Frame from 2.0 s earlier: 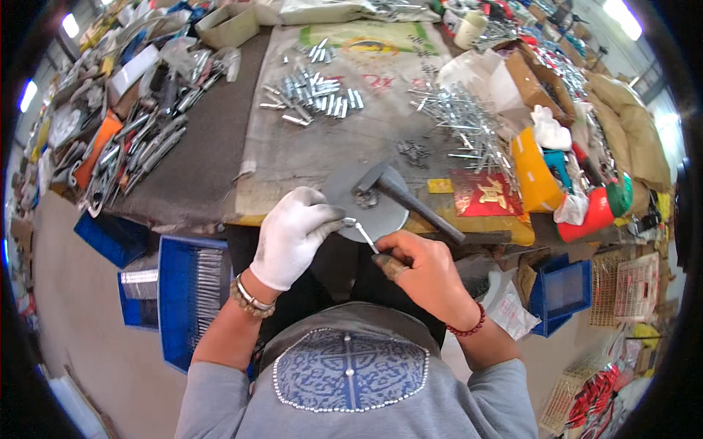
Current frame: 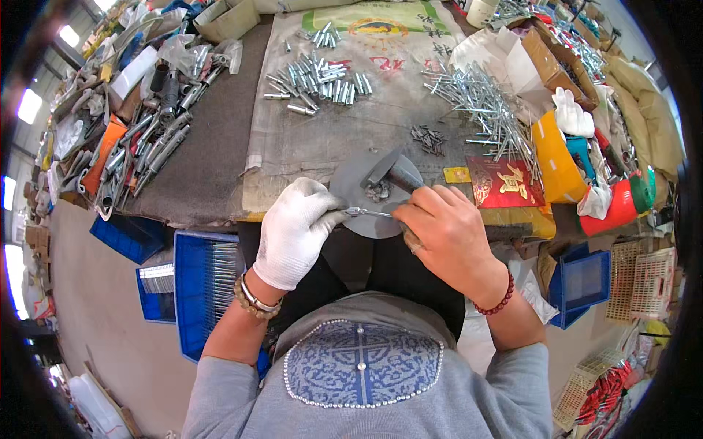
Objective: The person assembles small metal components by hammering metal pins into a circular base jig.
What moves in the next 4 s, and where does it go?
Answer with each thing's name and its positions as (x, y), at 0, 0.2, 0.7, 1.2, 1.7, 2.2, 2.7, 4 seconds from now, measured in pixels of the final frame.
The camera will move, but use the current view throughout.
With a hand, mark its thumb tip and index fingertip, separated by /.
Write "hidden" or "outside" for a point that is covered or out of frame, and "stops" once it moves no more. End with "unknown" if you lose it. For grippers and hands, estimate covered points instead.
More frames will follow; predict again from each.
silver socket with hinged rod: (362, 212) (362, 212) (361, 213) (364, 216) (361, 218) (358, 217) (358, 214) (344, 217)
right hand: (409, 229)/(405, 219) (409, 227)/(403, 219) (402, 225)/(396, 219) (465, 176)/(458, 156) (457, 163)/(446, 156) (441, 161)/(435, 149) (384, 212)/(371, 201) (359, 231)/(362, 222)

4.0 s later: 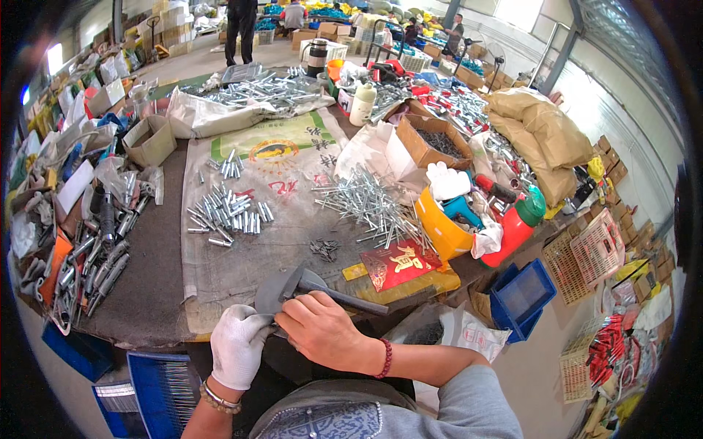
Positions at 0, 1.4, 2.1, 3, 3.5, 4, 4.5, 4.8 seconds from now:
hammer with dark handle: (327, 293) (315, 286) (319, 295) stops
silver socket with hinged rod: (274, 323) (292, 316) (290, 328) (187, 351) (185, 393) hidden hidden hidden
left hand: (267, 332)/(266, 321) (276, 325)/(274, 316) (276, 338)/(262, 312) (176, 353)/(158, 333) (188, 390)/(175, 389) (175, 372)/(166, 374) (142, 373)/(142, 378) (130, 303)/(127, 297)
right hand: (289, 331)/(288, 323) (336, 301)/(311, 280) (319, 363)/(313, 346) (297, 323)/(291, 284) (309, 318)/(316, 273) (312, 315)/(319, 270) (303, 327)/(308, 284) (299, 329)/(300, 293)

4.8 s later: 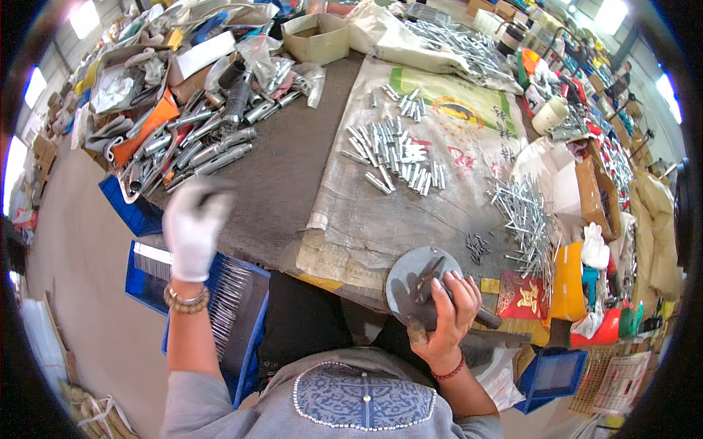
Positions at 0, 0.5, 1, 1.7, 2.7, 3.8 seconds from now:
silver cylindrical socket: hidden (367, 175) (376, 276) (392, 286) (397, 302) (395, 303)
left hand: (225, 202)/(223, 194) (356, 178)/(368, 168) (374, 281)/(374, 268) (381, 291)/(387, 281) (387, 304)/(391, 294) (388, 308)/(392, 298)
right hand: (407, 314)/(432, 282) (479, 301)/(491, 280) (504, 256)/(503, 256) (436, 317)/(435, 306) (425, 313)/(419, 304) (487, 274)/(487, 262)

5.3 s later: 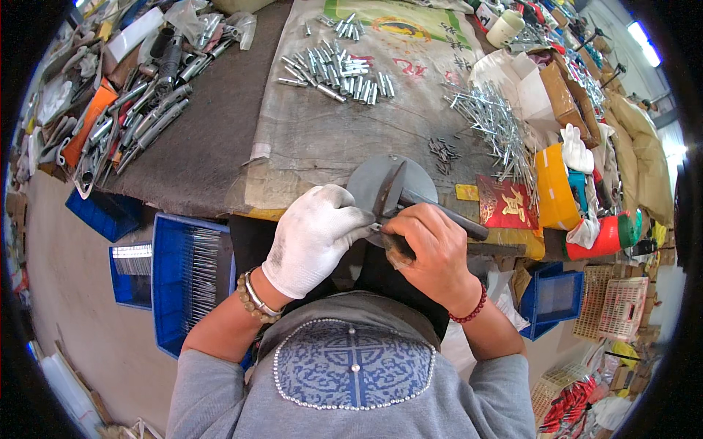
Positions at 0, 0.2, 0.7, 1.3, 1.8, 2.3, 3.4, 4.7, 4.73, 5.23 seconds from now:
hammer with dark handle: (415, 201) (415, 201) (415, 201) (418, 201) (412, 224) (424, 223) (432, 191) stops
silver cylindrical socket: (372, 227) (373, 227) (370, 226) (371, 223) (367, 222) (367, 219) (365, 222) (198, 265) (201, 262) hidden
thin silver rod: hidden hidden hidden (406, 227) (398, 222) (391, 218) (394, 232) (222, 274) (226, 272) hidden
left hand: (361, 234)/(363, 221) (360, 235)/(363, 221) (355, 235)/(363, 219) (361, 231)/(364, 216) (358, 227)/(361, 213) (357, 227)/(361, 214) (354, 229)/(354, 215) (206, 257)/(191, 253) (207, 259)/(192, 257) (202, 233)/(190, 238)
right hand: (390, 246)/(392, 229) (390, 247)/(392, 228) (389, 238)/(390, 225) (443, 230)/(437, 194) (442, 253)/(434, 220) (443, 252)/(442, 213) (424, 249)/(420, 230) (387, 234)/(418, 183) (389, 234)/(421, 181) unknown

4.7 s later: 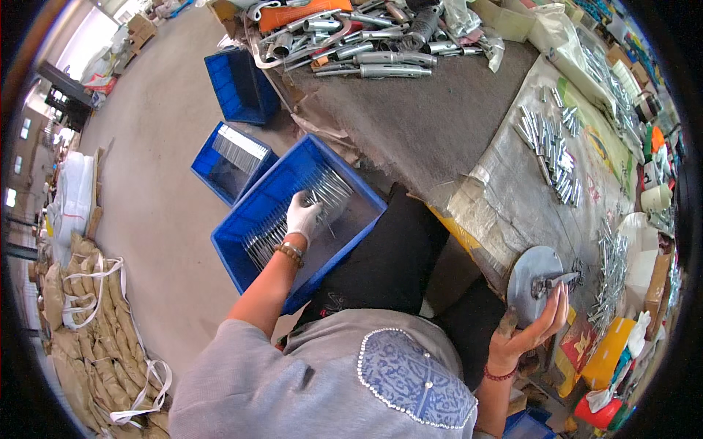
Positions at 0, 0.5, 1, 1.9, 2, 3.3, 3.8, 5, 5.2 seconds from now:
silver cylindrical socket: hidden hidden hidden (529, 158) (532, 159) (507, 278) (512, 273) (509, 285) (512, 287)
left hand: (321, 202)/(307, 188) (328, 176)/(312, 170) (379, 92)/(375, 85) (514, 146)/(531, 133) (516, 150)/(533, 134) (501, 282)/(512, 271) (502, 275)/(511, 265) (499, 286)/(507, 278) (502, 287)/(510, 278)

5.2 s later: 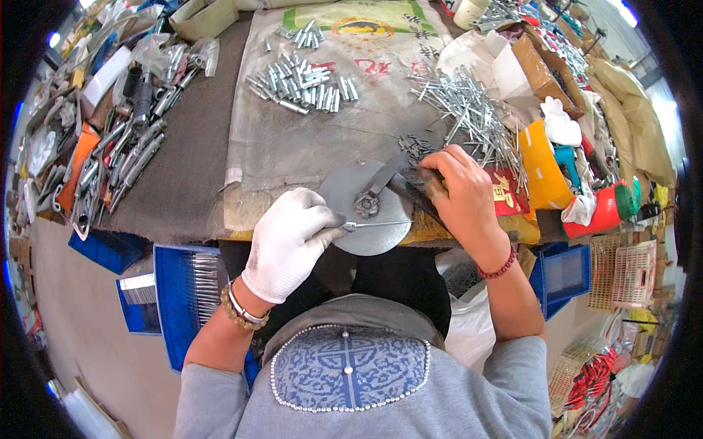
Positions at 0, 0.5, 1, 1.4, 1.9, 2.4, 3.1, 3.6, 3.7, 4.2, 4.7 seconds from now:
hammer with dark handle: (414, 193) (414, 193) (414, 193) (414, 193) (414, 193) (414, 193) (404, 220) (378, 237) (392, 229) (410, 205) (410, 205)
thin silver rod: (383, 224) (383, 225) (376, 224) hidden hidden hidden (379, 222) (371, 222) (369, 222) (371, 232) (355, 268)
left hand: (339, 234)/(336, 222) (337, 236)/(334, 224) (340, 236)/(337, 225) (336, 235)/(337, 223) (336, 234)/(332, 222) (335, 231)/(332, 222) (336, 231)/(334, 220) (335, 233)/(332, 221) (334, 234)/(331, 222) (330, 237)/(331, 223) (322, 244)/(320, 215)
right hand: (427, 183)/(425, 170) (439, 181)/(428, 163) (401, 210)/(388, 200) (379, 225)/(363, 216) (361, 234)/(366, 233) (375, 225)/(361, 209) (424, 250)/(400, 214) (410, 259)/(386, 224) (416, 251)/(395, 210) (404, 250)/(397, 230) (365, 294)/(353, 280)

